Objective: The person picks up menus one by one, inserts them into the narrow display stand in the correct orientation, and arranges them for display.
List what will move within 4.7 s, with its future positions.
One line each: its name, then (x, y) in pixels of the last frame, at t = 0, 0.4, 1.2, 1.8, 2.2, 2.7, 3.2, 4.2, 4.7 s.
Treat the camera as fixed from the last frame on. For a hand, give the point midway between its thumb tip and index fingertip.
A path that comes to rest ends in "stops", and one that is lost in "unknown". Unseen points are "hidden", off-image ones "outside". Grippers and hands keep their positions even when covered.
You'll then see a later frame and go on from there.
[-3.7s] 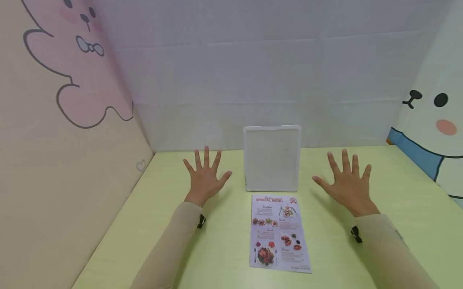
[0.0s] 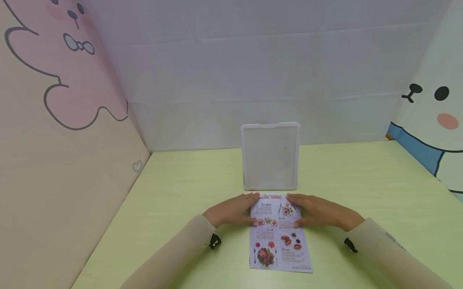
printed restaurant menu sheet: (278, 230) (278, 229) (277, 225) (276, 223) (274, 221) (272, 217) (272, 210) (273, 190) (273, 179)
left hand: (258, 208) (258, 205) (255, 205) (255, 204) (254, 201) (254, 197) (253, 189) (253, 171) (252, 162)
right hand: (289, 210) (290, 205) (289, 207) (289, 209) (288, 208) (287, 203) (287, 194) (288, 175) (289, 165)

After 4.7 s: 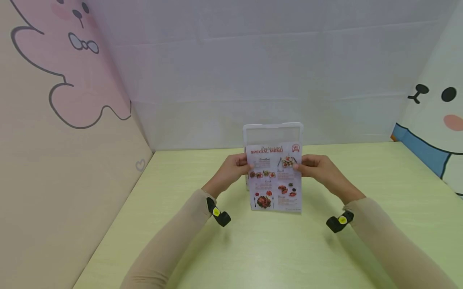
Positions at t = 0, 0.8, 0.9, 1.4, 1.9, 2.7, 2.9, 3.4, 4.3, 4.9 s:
printed restaurant menu sheet: (276, 180) (276, 166) (276, 163) (273, 155) (273, 144) (272, 129) (272, 125) (272, 115) (272, 93) (271, 86)
left hand: (255, 162) (252, 149) (252, 148) (251, 138) (250, 131) (248, 122) (249, 118) (247, 116) (246, 103) (243, 99)
right hand: (291, 165) (290, 162) (289, 162) (287, 153) (287, 142) (287, 136) (287, 135) (286, 125) (287, 104) (286, 95)

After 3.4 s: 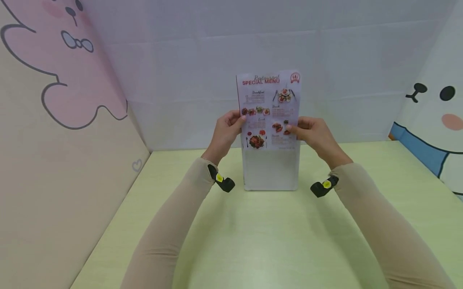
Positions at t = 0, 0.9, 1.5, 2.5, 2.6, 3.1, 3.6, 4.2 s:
printed restaurant menu sheet: (271, 115) (270, 93) (269, 85) stops
left hand: (246, 116) (244, 103) stops
right hand: (285, 125) (285, 103) (285, 95) stops

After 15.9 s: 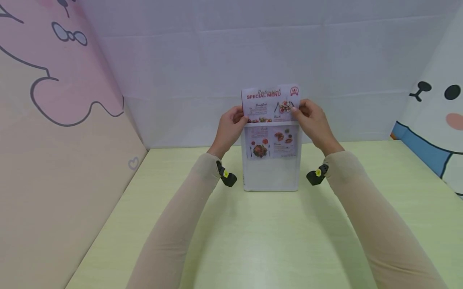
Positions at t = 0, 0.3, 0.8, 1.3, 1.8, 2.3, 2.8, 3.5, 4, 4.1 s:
printed restaurant menu sheet: (272, 124) (272, 125) (272, 125) (271, 128) (272, 129) (271, 132) (271, 132) (272, 135) stops

